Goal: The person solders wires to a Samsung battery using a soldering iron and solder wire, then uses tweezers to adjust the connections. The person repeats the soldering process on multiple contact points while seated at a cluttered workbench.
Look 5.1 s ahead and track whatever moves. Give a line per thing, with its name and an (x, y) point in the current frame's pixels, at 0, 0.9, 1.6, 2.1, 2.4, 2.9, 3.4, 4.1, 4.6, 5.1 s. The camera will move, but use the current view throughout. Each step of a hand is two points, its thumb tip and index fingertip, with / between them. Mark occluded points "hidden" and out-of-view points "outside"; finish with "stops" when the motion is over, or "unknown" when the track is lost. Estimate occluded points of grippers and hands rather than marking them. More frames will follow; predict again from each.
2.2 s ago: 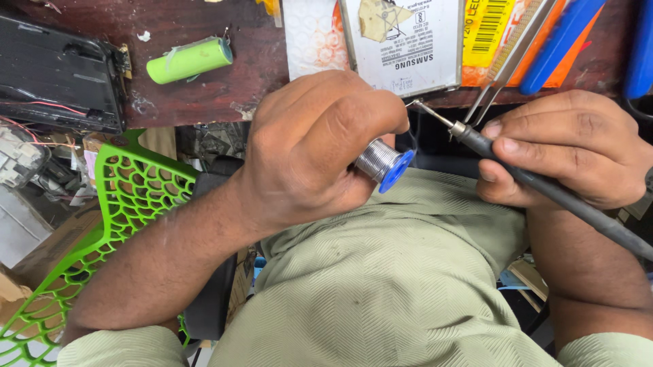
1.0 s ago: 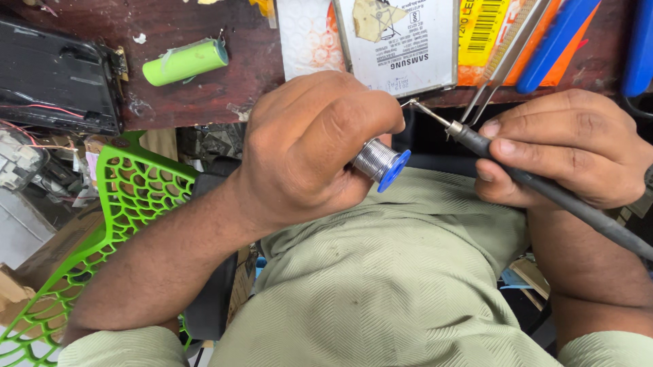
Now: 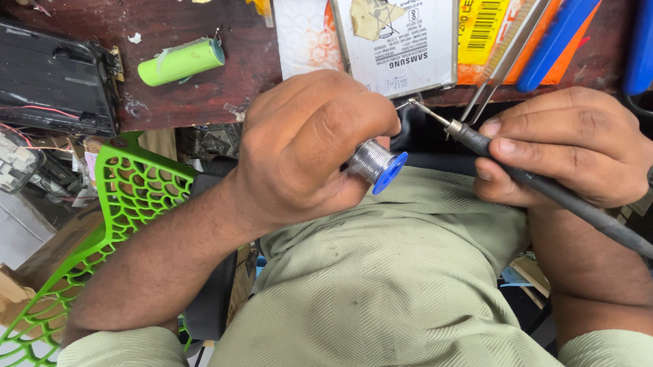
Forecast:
blue spool of solder wire: (373, 163) (363, 161) (345, 164) (368, 154) (375, 152) (371, 148) (359, 144) stops
left hand: (381, 129)/(383, 119) (380, 136)/(372, 115) (378, 148)/(351, 110) (396, 137)/(357, 99) (400, 134)/(362, 96) (398, 139)/(347, 87) (390, 130)/(325, 77) (393, 129)/(334, 87) stops

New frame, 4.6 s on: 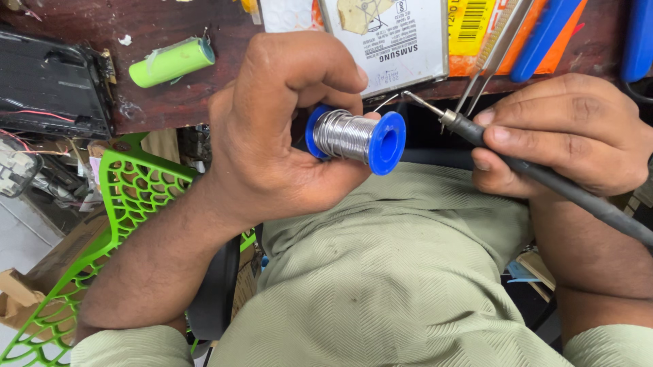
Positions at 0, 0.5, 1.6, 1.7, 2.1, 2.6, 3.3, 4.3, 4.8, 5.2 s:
soldering iron: (527, 168) (526, 169) (525, 165) (526, 167) (550, 172) (577, 167) outside (557, 142) (569, 158) (567, 158)
blue spool of solder wire: (352, 137) (350, 137) (338, 104) (338, 102) (298, 128) (311, 170) (248, 155) (263, 160) (269, 168) (270, 169)
silver Samsung battery: (388, 34) (388, 34) (388, 34) (388, 34) (388, 34) (390, 60) (384, 63) (410, 57) (408, 61) (406, 63)
left hand: (386, 120)/(329, 80) (385, 123)/(328, 79) (373, 84)/(332, 51) (378, 88)/(333, 54) (359, 106)/(325, 78) (341, 126)/(355, 89) (317, 77)/(301, 76) (346, 81)/(309, 48) (349, 89)/(315, 66) (348, 92)/(314, 69)
right hand: (465, 143)/(491, 129) (469, 139)/(492, 127) (468, 137)/(493, 128) (467, 141)/(495, 133) (492, 156)/(529, 142) (542, 155)/(559, 130) outside (536, 164)/(587, 110) (533, 165)/(579, 118) (533, 156)/(570, 118)

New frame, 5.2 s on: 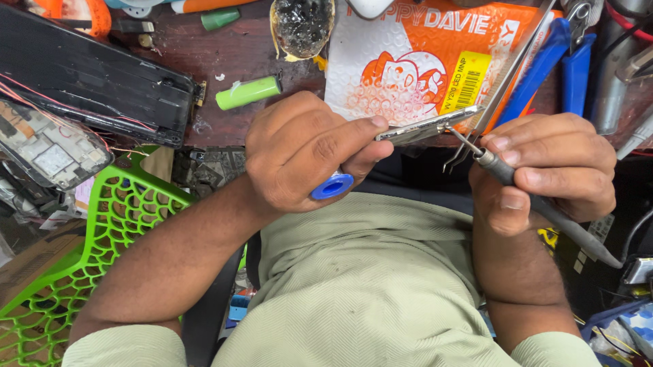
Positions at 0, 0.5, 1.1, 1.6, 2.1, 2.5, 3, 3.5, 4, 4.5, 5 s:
soldering iron: (531, 196) (529, 199) (529, 201) (528, 204) (526, 204) (535, 197) (575, 192) (585, 215) (579, 223) (578, 237) (575, 246)
blue spool of solder wire: (331, 186) (329, 188) (329, 189) (329, 190) (330, 191) (330, 191) (257, 280) outside outside (48, 32) (107, 138)
silver Samsung battery: (426, 124) (426, 125) (427, 126) (428, 128) (428, 129) (428, 130) (367, 175) (51, 73) outside outside outside
right hand: (509, 192)/(531, 171) (505, 195)/(527, 173) (503, 197)/(527, 176) (504, 203)/(529, 178) (500, 201)/(524, 178) (517, 207)/(540, 177) (577, 194)/(591, 156) (602, 213)/(619, 159) (587, 220)/(600, 173) (577, 225)/(587, 183) (560, 229)/(573, 195)

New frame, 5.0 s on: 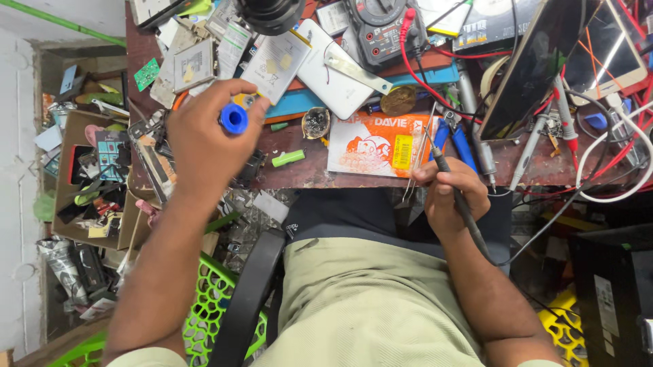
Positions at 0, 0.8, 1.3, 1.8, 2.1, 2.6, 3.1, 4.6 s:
blue spool of solder wire: (234, 119) (353, 173) (347, 157) (367, 140) (359, 142) (346, 144) stops
white battery with yellow edges: (276, 64) (276, 64) (276, 64) (276, 64) (276, 64) (281, 56) (368, 194) (349, 252)
strip of yellow tape: hidden hidden hidden hidden hidden hidden (383, 195) (353, 235)
left hand: (261, 106)/(249, 93) (349, 174)/(352, 155) (345, 155)/(351, 137) (353, 150)/(373, 120) (345, 133)/(332, 93) (302, 80)/(255, 25) (379, 215)/(341, 174) (333, 227)/(333, 229)

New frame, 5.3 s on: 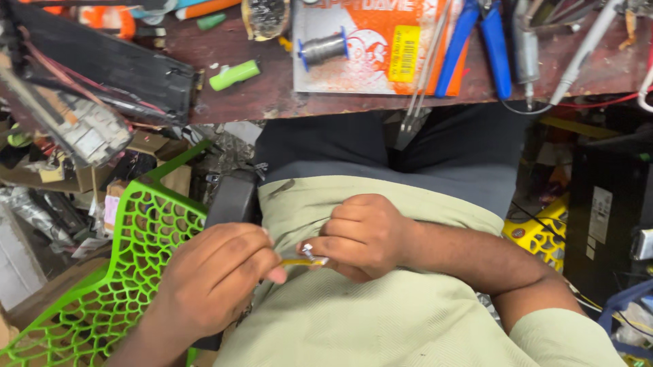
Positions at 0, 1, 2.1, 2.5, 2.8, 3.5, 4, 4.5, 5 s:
white battery with yellow edges: (316, 259) (374, 264) (402, 165) (389, 175) (376, 181) (513, 127) (520, 124) (531, 119) (457, 128)
strip of yellow tape: (296, 262) (251, 69) hidden hidden hidden hidden hidden hidden hidden
left hand: (286, 272)/(270, 256) (250, 73)/(262, 85) (366, 161)/(352, 146) (361, 170)/(356, 159) (355, 154)/(350, 156) (386, 221)/(407, 202) (385, 210)/(398, 185) (372, 213)/(410, 189) (373, 192)/(376, 149)
right hand: (325, 253)/(306, 243) (397, 239)/(377, 249) (419, 161)/(408, 151) (390, 172)/(391, 163) (370, 177)/(377, 169) (554, 126)/(535, 118) (571, 121)/(548, 107) (582, 119)/(567, 96) (484, 129)/(482, 108)

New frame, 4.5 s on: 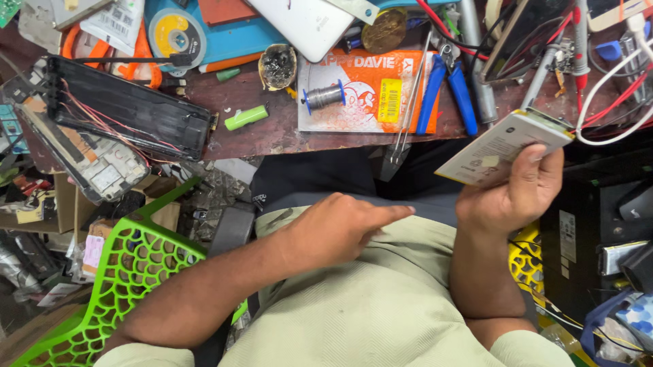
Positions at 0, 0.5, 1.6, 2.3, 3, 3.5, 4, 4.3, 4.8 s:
white battery with yellow edges: (503, 151) (448, 158) (368, 145) (381, 114) (379, 109) (374, 100) (365, 98) stops
curved metal tweezers: (412, 97) (412, 97) hidden (442, 89) (451, 70) (511, 131) (440, 165) (435, 155) (431, 154)
left hand: (375, 237)/(407, 213) (377, 216)/(378, 177) (365, 174)/(359, 112) (379, 140)/(386, 94) (392, 137)/(394, 77) (381, 136)/(381, 88) (372, 133)/(370, 95) stops
right hand: (543, 150)/(529, 132) (467, 159)/(464, 142) (510, 225)/(539, 139) (395, 49)/(400, 35) (392, 37)/(396, 29) (455, 92)/(457, 88) (410, 129)/(421, 124) (403, 116)/(414, 111) (400, 113)/(409, 108)

